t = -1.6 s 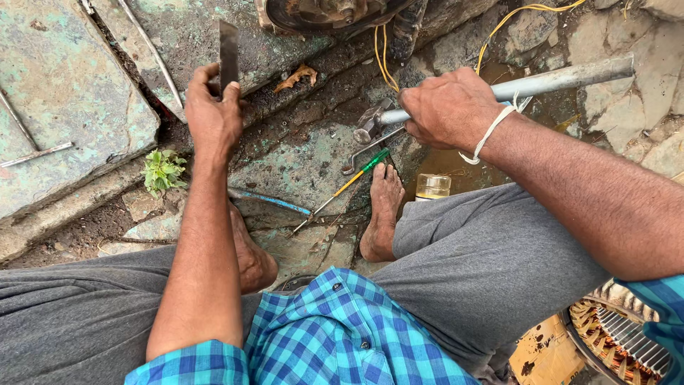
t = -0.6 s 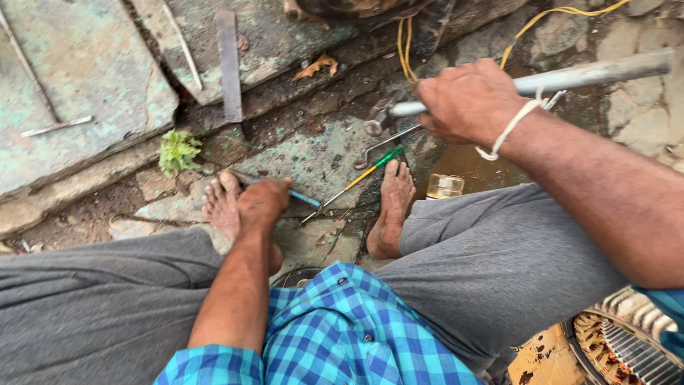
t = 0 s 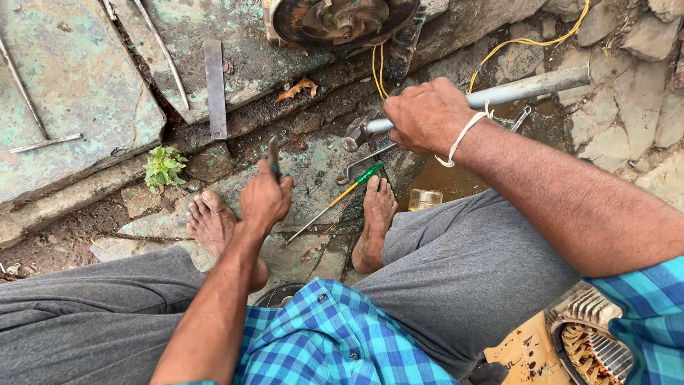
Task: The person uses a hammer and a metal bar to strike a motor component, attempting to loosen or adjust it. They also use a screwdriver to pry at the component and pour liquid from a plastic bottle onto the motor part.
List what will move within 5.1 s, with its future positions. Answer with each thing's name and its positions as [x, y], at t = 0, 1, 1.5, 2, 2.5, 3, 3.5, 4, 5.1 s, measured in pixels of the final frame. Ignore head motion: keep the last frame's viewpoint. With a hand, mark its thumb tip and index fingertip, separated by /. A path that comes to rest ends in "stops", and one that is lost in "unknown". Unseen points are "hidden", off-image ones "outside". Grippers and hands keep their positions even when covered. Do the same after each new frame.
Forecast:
hammer with silver metal handle: [462, 105] [473, 114] [454, 103] [461, 71] [457, 49] [449, 85] [431, 65] [443, 99] [455, 101]
blue metal chisel bar: [274, 160] [256, 43] [252, 28] [247, 21] [250, 20] [252, 26] [253, 25] [254, 30] [266, 160]
left hand: [284, 174]/[271, 171] [303, 59]/[291, 40] [298, 61]/[293, 36] [300, 51]/[296, 30] [287, 38]/[297, 29] [302, 54]/[294, 38] [300, 56]/[293, 40] [304, 56]/[286, 46] [309, 62]/[276, 41]
right hand: [393, 135]/[409, 120] [410, 137]/[422, 120] [396, 128]/[407, 107] [407, 100]/[418, 85] [398, 97]/[410, 81] [409, 112]/[422, 98] [383, 99]/[391, 84] [412, 128]/[418, 111] [403, 128]/[416, 110]

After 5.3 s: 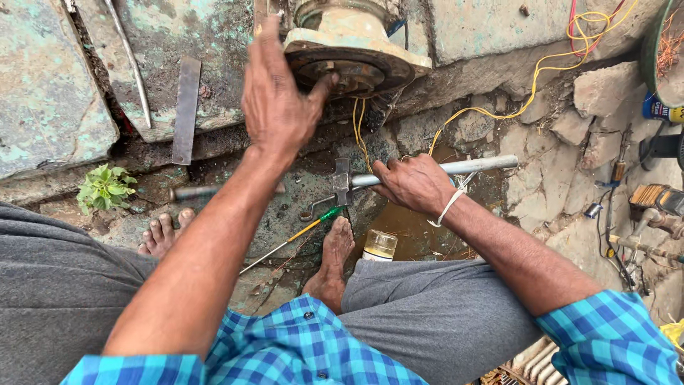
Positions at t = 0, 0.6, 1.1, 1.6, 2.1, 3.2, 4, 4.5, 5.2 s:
hammer with silver metal handle: [422, 172] [427, 160] [421, 153] [427, 150] [440, 138] [418, 120] [424, 130] [412, 118] [431, 172]
left hand: [328, 78]/[272, 23] [318, 73]/[284, 31] [318, 73]/[280, 36] [325, 74]/[284, 37] [316, 83]/[283, 33] [345, 76]/[286, 33] [338, 66]/[275, 32] [342, 68]/[273, 37] [328, 79]/[261, 45]
right hand: [376, 188]/[390, 173] [384, 172]/[405, 160] [384, 160]/[403, 150] [386, 161]/[406, 145] [398, 135]/[423, 129] [403, 124]/[426, 122] [415, 134]/[431, 134] [405, 131]/[427, 134] [386, 174]/[392, 175]

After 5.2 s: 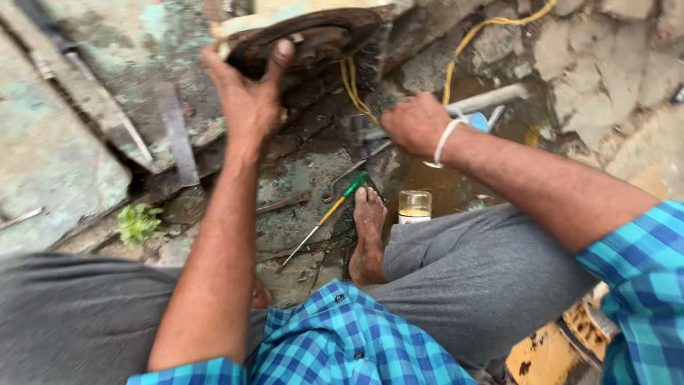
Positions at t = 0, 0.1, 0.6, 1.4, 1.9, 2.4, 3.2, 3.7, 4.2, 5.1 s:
hammer with silver metal handle: [444, 113] [430, 122] [346, 143] [339, 173] stops
left hand: [290, 54]/[220, 41] [291, 51]/[222, 38] [293, 55]/[219, 39] [289, 57]/[218, 40] [243, 63]/[190, 38] outside [33, 7]/[36, 28] unknown
right hand: [395, 130]/[402, 129] [388, 141]/[390, 134] [378, 131]/[371, 123] [380, 92]/[392, 69] [495, 1]/[501, 29] [402, 223]/[390, 244] [393, 232]/[386, 238] [389, 239]/[383, 240] [388, 252]/[385, 247] [424, 174]/[438, 154]

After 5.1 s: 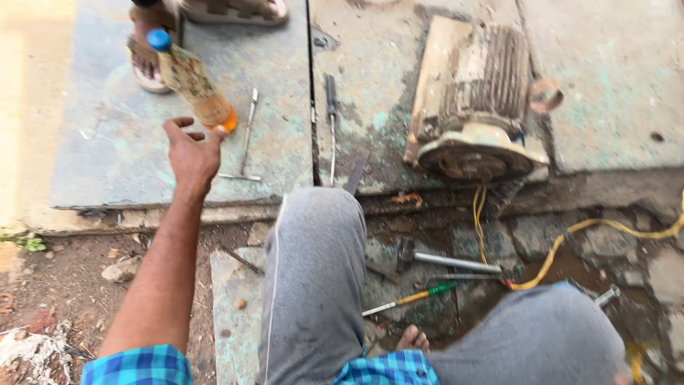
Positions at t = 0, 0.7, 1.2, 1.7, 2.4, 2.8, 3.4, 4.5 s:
plastic bottle with blue cap: [195, 86] [201, 88] [464, 65] [544, 226] [534, 237] [537, 237] [545, 233] [555, 231]
left hand: [223, 132]/[189, 125] [223, 93]/[179, 81] [464, 121]/[435, 44] [526, 266]/[507, 212] [459, 280]/[466, 265] [459, 280]/[468, 266] [462, 281]/[474, 264] [465, 279]/[473, 267]

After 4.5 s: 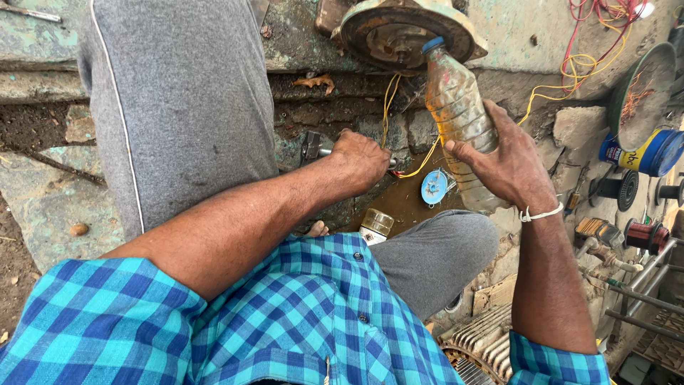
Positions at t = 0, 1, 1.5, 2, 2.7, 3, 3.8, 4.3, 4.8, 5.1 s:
plastic bottle with blue cap: [463, 126] [465, 122] [478, 121] [497, 113] [498, 114] [498, 113] [499, 113] [499, 115] [494, 110] [382, 94]
left hand: [366, 173]/[374, 160] [360, 175]/[379, 157] [363, 173]/[377, 156] [361, 174]/[375, 157] [365, 174]/[375, 158] [365, 175]/[378, 156] [362, 178]/[378, 156] [364, 178]/[376, 158] [398, 172]/[414, 91] [361, 153]/[361, 78]
right hand: [446, 150]/[490, 104] [452, 146]/[494, 98] [465, 147]/[513, 95] [482, 139]/[532, 87] [484, 142]/[529, 88] [486, 140]/[531, 86] [488, 140]/[531, 86] [489, 142]/[537, 89] [442, 135]/[489, 111] [374, 133]/[382, 105]

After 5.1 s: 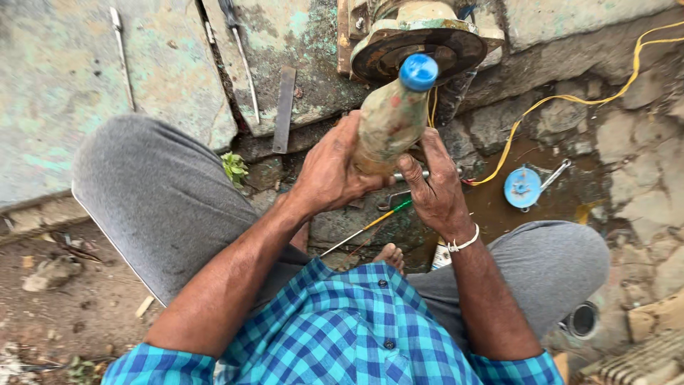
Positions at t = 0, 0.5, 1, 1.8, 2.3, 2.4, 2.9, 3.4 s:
hammer with silver metal handle: [406, 175] [406, 175] [406, 175] [401, 184] [397, 185] [400, 189] [402, 187] [477, 144]
plastic bottle with blue cap: [391, 120] outside [102, 20] [171, 43] stops
long black-handled screwdriver: [238, 41] [238, 41] [238, 41] [238, 41] [209, 16] outside outside [580, 2]
left hand: [394, 179]/[375, 108] [101, 14]/outside [142, 72]/[50, 35] [229, 95]/[223, 97] [180, 42]/[196, 55] [149, 6]/[174, 16] outside outside
right hand: [396, 159]/[407, 126] [401, 155]/[410, 142] [415, 164]/[424, 152] [385, 193]/[388, 175] [382, 188]/[375, 168] [379, 188]/[373, 173] [379, 167]/[387, 160] [477, 146]/[465, 141]

